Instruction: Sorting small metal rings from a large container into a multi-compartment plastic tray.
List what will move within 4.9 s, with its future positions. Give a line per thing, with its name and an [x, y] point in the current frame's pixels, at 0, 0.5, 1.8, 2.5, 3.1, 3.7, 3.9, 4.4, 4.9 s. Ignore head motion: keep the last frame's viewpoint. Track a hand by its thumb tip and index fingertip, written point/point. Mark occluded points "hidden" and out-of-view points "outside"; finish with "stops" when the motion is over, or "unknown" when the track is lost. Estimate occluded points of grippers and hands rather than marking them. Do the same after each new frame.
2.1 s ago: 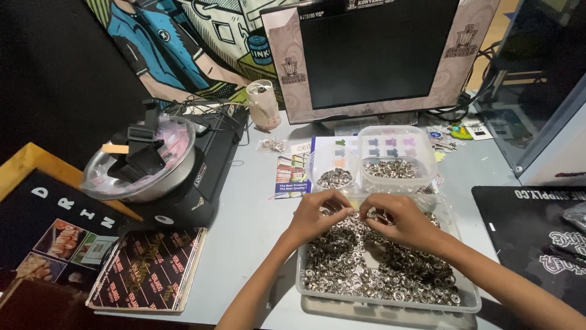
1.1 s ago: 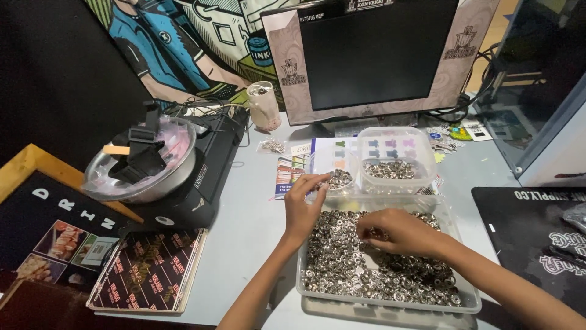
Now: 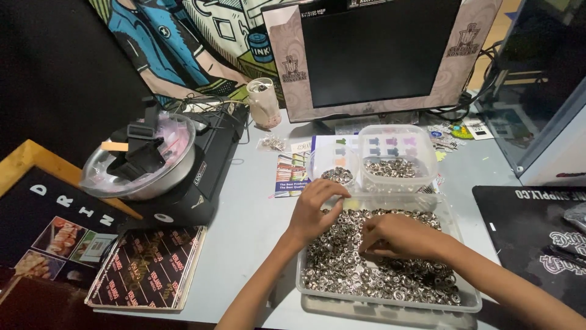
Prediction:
small metal ring: hidden hidden [357, 214] [331, 185] hidden hidden hidden hidden hidden
left hand: [343, 200]/[349, 197] [351, 220]/[358, 214] [358, 216]/[358, 208] [330, 186]/[329, 179] [333, 188]/[333, 179] [347, 204]/[350, 200] [350, 207]/[352, 202] [355, 215]/[355, 211] [358, 218]/[359, 211]
right hand: [377, 254]/[365, 252] [378, 257]/[370, 256] [365, 217]/[359, 211] [373, 243]/[359, 237] [373, 276]/[372, 271] [369, 250]/[368, 246] [368, 224]/[368, 222] [367, 219]/[365, 216] [367, 214]/[365, 213]

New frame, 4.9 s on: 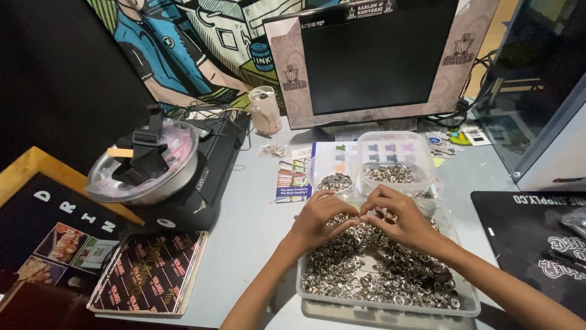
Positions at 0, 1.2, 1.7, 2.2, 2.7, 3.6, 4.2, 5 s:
small metal ring: [359, 218] [322, 187] hidden hidden hidden hidden hidden hidden
left hand: [357, 222]/[358, 215] [322, 187]/[319, 187] [327, 188]/[329, 185] [334, 196]/[337, 191] [336, 199]/[338, 194] [335, 198]/[337, 194] [347, 209]/[351, 207] [364, 223]/[366, 218]
right hand: [366, 218]/[364, 217] [391, 214]/[404, 219] [378, 249]/[384, 258] [358, 297]/[337, 280] [417, 260]/[401, 275] [348, 290]/[345, 286] [390, 225]/[381, 227] [366, 264]/[366, 270]

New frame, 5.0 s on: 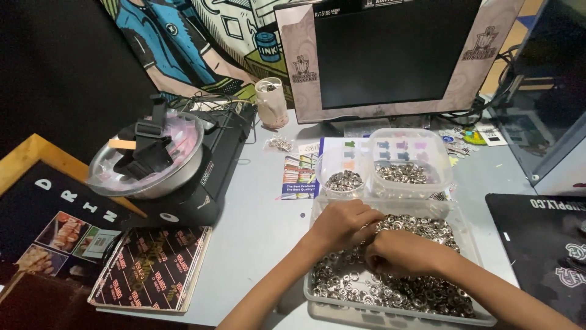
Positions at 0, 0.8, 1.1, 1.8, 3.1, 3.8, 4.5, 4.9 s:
small metal ring: hidden [358, 258] [365, 200] hidden hidden hidden hidden hidden
small metal ring: hidden hidden hidden hidden hidden [364, 221] [369, 197] [369, 196]
left hand: [377, 225]/[379, 220] [372, 214]/[379, 209] [366, 195]/[368, 195] [380, 235]/[380, 230] [358, 236]/[360, 229] [354, 205]/[371, 200] [367, 201]/[366, 194] [367, 201]/[364, 195]
right hand: [377, 268]/[377, 273] [362, 263]/[358, 261] [368, 211]/[366, 202] [391, 192]/[388, 167] [379, 256]/[373, 253] [367, 229]/[365, 223] [375, 201]/[370, 199] [375, 200]/[370, 198]

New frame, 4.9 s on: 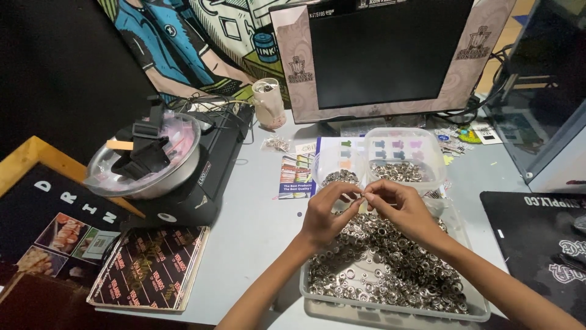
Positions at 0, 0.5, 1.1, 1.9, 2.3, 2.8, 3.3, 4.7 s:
small metal ring: [363, 194] [338, 182] hidden hidden hidden hidden hidden hidden
small metal ring: hidden hidden hidden [357, 231] [362, 200] [364, 197] [351, 189] hidden
left hand: [361, 199]/[358, 193] [335, 187]/[338, 180] [348, 193]/[353, 185] [348, 191]/[354, 184] [362, 201]/[363, 196] [361, 201]/[363, 195] [350, 189]/[353, 184] [340, 188]/[346, 180]
right hand: [369, 198]/[364, 197] [362, 225]/[357, 222] [378, 262]/[373, 260] [362, 238]/[360, 233] [367, 206]/[363, 202] [369, 199]/[366, 196] [367, 198]/[362, 193] [378, 237]/[374, 234]

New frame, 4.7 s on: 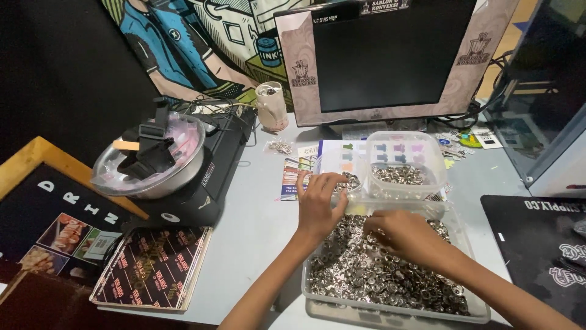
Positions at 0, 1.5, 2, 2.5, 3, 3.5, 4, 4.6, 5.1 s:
small metal ring: hidden [367, 202] [369, 201] [406, 166] hidden hidden hidden hidden hidden
left hand: [343, 190]/[349, 182] [365, 206]/[365, 201] [363, 206]/[367, 197] [370, 237]/[370, 232] [369, 239]/[371, 235] [370, 230]/[375, 225] [358, 218]/[370, 207] [358, 215]/[371, 197] [361, 209]/[370, 190]
right hand: [380, 239]/[375, 237] [370, 203]/[367, 197] [374, 203]/[369, 197] [414, 172]/[407, 162] [438, 275]/[419, 244] [393, 292]/[369, 265] [386, 238]/[370, 224] [377, 220]/[364, 212] [374, 210]/[366, 205]

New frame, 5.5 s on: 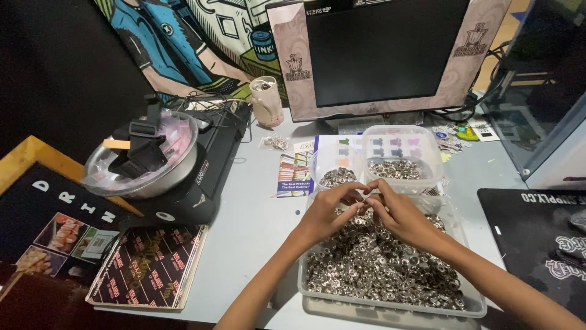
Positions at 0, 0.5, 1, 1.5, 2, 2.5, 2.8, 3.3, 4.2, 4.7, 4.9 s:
small metal ring: [363, 199] [363, 198] [401, 164] hidden hidden hidden hidden hidden hidden hidden hidden
left hand: [363, 206]/[366, 189] [361, 204]/[363, 188] [364, 249]/[367, 230] [355, 233]/[358, 232] [346, 230]/[355, 228] [354, 225]/[362, 218] [356, 231]/[363, 219] [349, 230]/[354, 224] [352, 222]/[355, 211] [353, 222]/[359, 211] [354, 218]/[361, 205]
right hand: [369, 204]/[364, 197] [368, 202]/[364, 198] [405, 170]/[405, 162] [365, 295]/[354, 288] [397, 234]/[389, 232] [411, 251]/[397, 239] [365, 260]/[358, 258] [380, 235]/[372, 220] [375, 240]/[358, 233] [373, 239]/[361, 229] [366, 222]/[361, 216]

